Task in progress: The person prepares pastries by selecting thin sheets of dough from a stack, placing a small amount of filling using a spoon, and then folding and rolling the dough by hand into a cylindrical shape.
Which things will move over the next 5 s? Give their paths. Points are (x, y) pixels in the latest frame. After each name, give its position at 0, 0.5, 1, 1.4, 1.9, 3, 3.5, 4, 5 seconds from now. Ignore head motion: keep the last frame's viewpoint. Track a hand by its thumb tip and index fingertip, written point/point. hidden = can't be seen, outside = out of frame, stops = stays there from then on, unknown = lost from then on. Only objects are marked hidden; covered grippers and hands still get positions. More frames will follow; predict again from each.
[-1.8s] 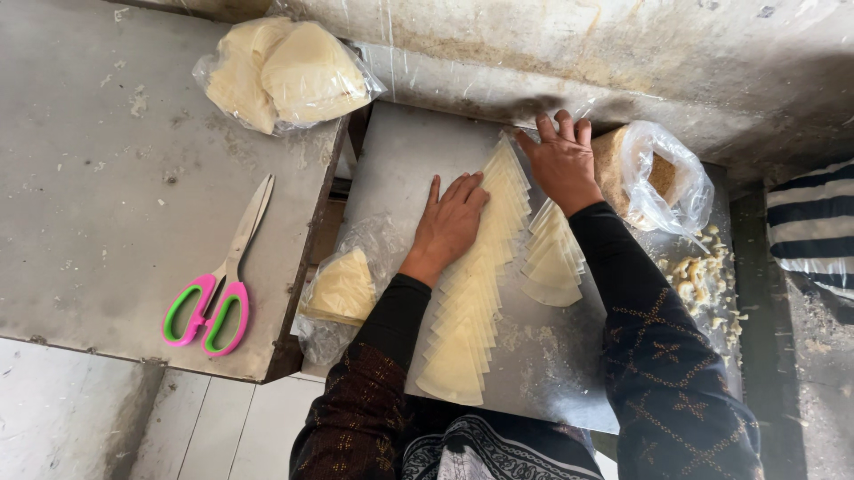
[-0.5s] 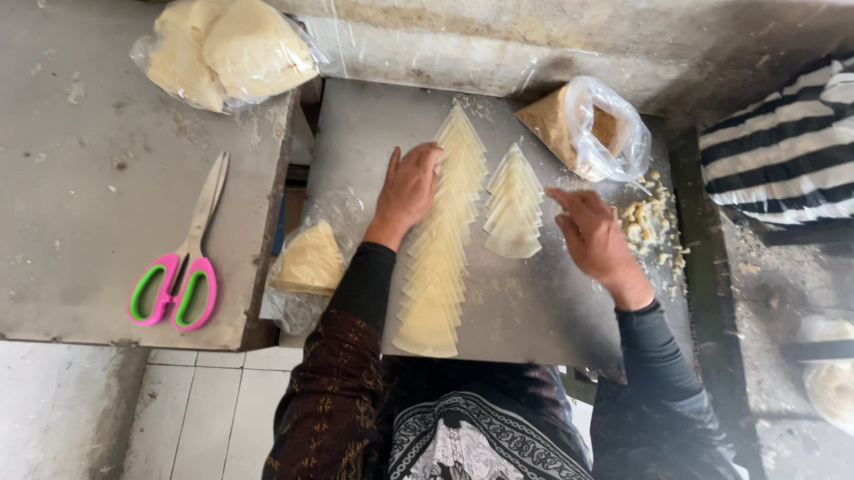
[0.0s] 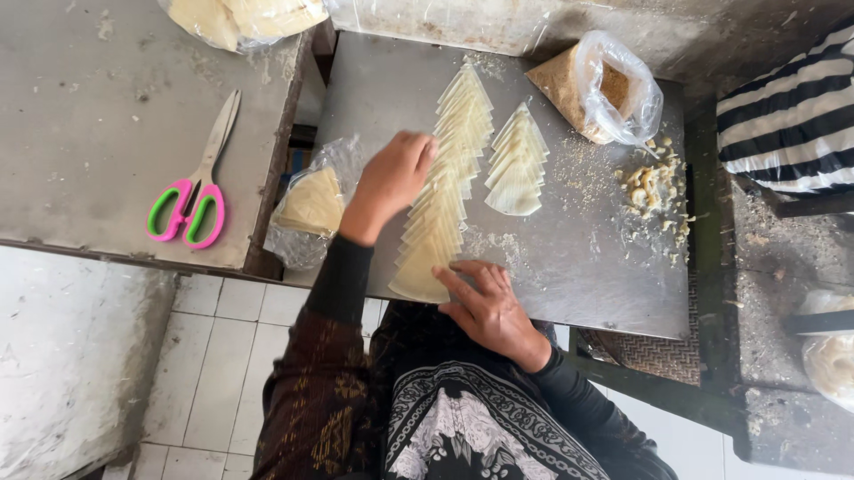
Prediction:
triangular dough sheet: (419, 277) (419, 277) (419, 277) (419, 277) (419, 277) (419, 277) (419, 277) (419, 277) (443, 277)
bunch of triangular dough sheets: (432, 243) (432, 243) (432, 243) (436, 248) (444, 251) (452, 240) (498, 146) (527, 94) (511, 107)
left hand: (429, 151)/(427, 150) (420, 242)/(406, 233) (425, 234)/(410, 219) (424, 236)/(412, 234) (435, 235)/(423, 234) (443, 226)/(430, 219) (498, 127)/(485, 119) (508, 92)/(496, 83) (429, 280)/(414, 273)
right hand: (454, 302)/(446, 266) (494, 261)/(497, 236) (497, 258)/(499, 238) stops

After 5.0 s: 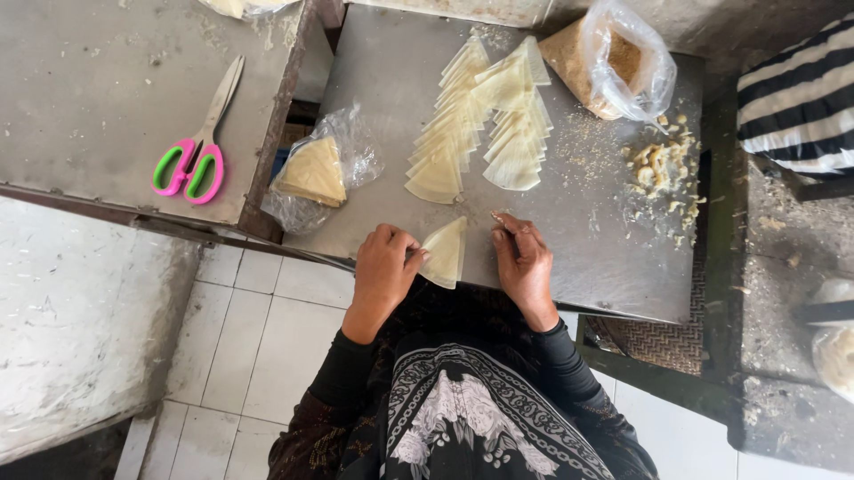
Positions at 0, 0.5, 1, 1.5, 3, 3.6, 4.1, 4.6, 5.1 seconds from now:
triangular dough sheet: (444, 253) (479, 231) (485, 236) (449, 245) (499, 215) (501, 220) stops
white plastic spoon: hidden hidden hidden hidden hidden hidden (639, 76) (643, 57) (652, 69)
small dough scrap: hidden hidden (504, 224) (561, 148) hidden hidden hidden hidden hidden
left hand: (427, 252)/(412, 245) (473, 225)/(461, 224) (483, 236)/(479, 221) (444, 237)/(437, 224) (487, 199)/(472, 202) (483, 211)/(476, 208) stops
right hand: (499, 232)/(500, 216) (477, 264)/(498, 233) (505, 245)/(517, 216) (561, 164)/(576, 141) (584, 175)/(586, 159) (671, 112)/(681, 102) (650, 97)/(657, 81) (677, 84)/(672, 76) (690, 93)/(685, 89)

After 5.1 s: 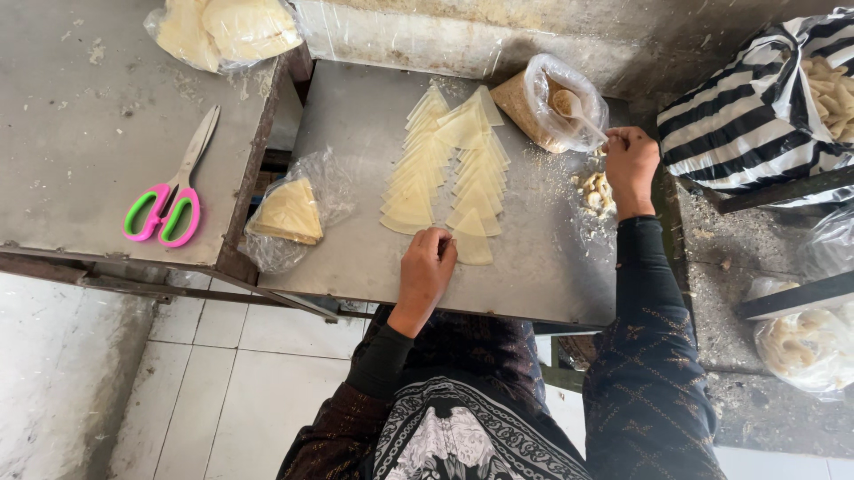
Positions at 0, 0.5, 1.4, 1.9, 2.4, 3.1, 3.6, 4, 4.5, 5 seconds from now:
triangular dough sheet: (472, 243) (472, 243) (472, 243) (472, 243) (464, 250) (461, 254) stops
white plastic spoon: (582, 117) (575, 157) (497, 253) (496, 246) (511, 207) (503, 212) (506, 210) (505, 199) (438, 211) (435, 207)
left hand: (454, 241)/(448, 239) (453, 249)/(448, 243) (450, 254)/(447, 248) (451, 256)/(447, 250) (449, 261)/(446, 254) (444, 267)/(439, 261) stops
right hand: (614, 135)/(610, 133) (606, 182)/(600, 174) (542, 261)/(536, 258) (542, 254)/(535, 249) (561, 222)/(553, 217) (550, 222)/(545, 220) (551, 223)/(545, 219) (551, 213)/(544, 208) (485, 218)/(480, 213) (484, 220)/(476, 211)

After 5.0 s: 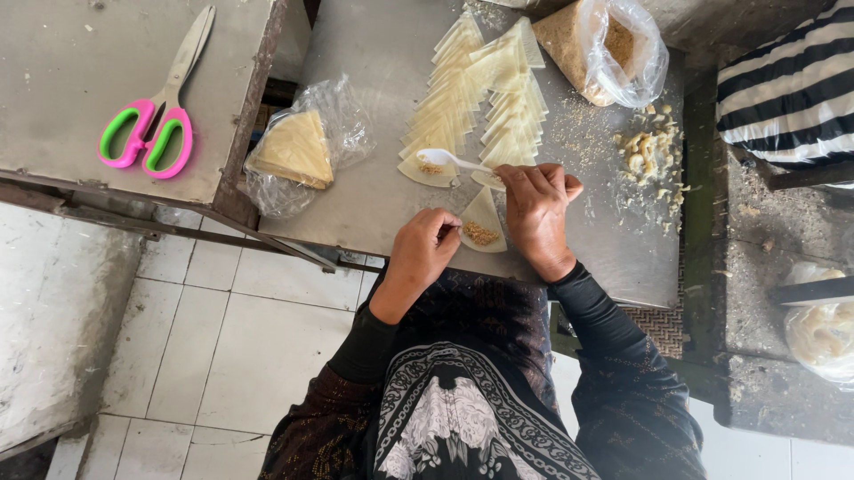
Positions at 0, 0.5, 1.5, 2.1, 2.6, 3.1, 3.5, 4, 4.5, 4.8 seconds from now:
white plastic spoon: (454, 160) (660, 74) (533, 199) (510, 233) (508, 233) (483, 179) (459, 171) (523, 135) (639, 86) hidden
right hand: (508, 180)/(501, 170) (698, 120)/(691, 116) (600, 217)/(595, 222) (562, 257)/(555, 250) (561, 247)/(554, 241) (537, 193)/(530, 187) (514, 192)/(502, 175) (587, 171)/(579, 167) (687, 107)/(673, 90) (657, 129)/(660, 100)

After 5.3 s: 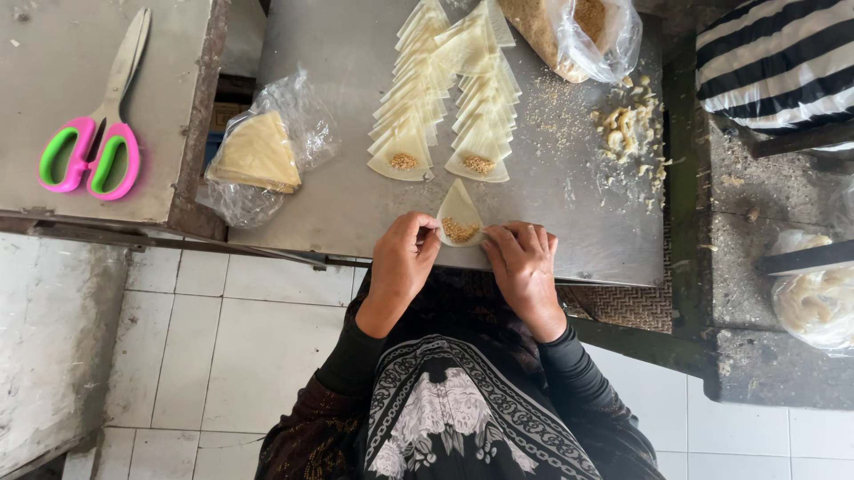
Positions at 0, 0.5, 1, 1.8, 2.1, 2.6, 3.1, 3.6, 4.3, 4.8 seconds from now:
left hand: (437, 229)/(431, 222) (440, 232)/(436, 223) (439, 231)/(437, 223) (444, 229)/(441, 217) (449, 230)/(446, 213) (449, 234)/(449, 224) (451, 245)/(451, 229) (451, 242)/(452, 229) (453, 235)/(449, 228) (456, 244)/(454, 235)
right hand: (486, 243)/(488, 227) (498, 245)/(499, 231) (485, 243)/(490, 216) (493, 232)/(504, 205) (480, 235)/(494, 201) (466, 238)/(468, 218) (472, 252)/(467, 229) (471, 251)/(464, 228) (469, 241)/(468, 225) (466, 242)/(465, 230)

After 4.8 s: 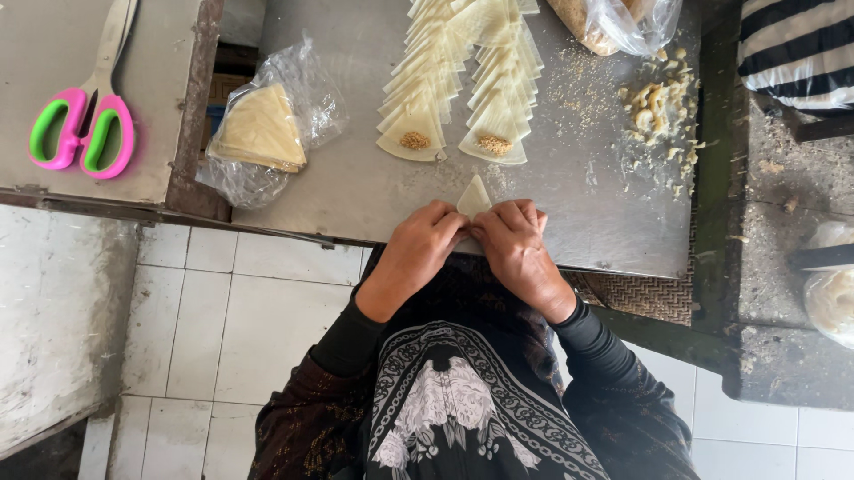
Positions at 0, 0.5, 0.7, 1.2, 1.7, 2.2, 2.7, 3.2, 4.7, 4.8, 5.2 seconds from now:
left hand: (464, 234)/(462, 225) (467, 221)/(457, 215) (464, 219)/(459, 214) (465, 213)/(456, 212) (463, 210)/(455, 206) (462, 206)/(462, 196) (459, 217)/(463, 205) (458, 215)/(464, 194) (466, 159)/(455, 144) (468, 157)/(458, 147) (472, 157)/(465, 148)
right hand: (476, 232)/(474, 219) (482, 228)/(478, 219) (481, 225)/(479, 209) (483, 220)/(481, 204) (487, 213)/(481, 197) (497, 209)/(484, 188) (487, 213)/(485, 203) (496, 218)/(477, 176) unknown

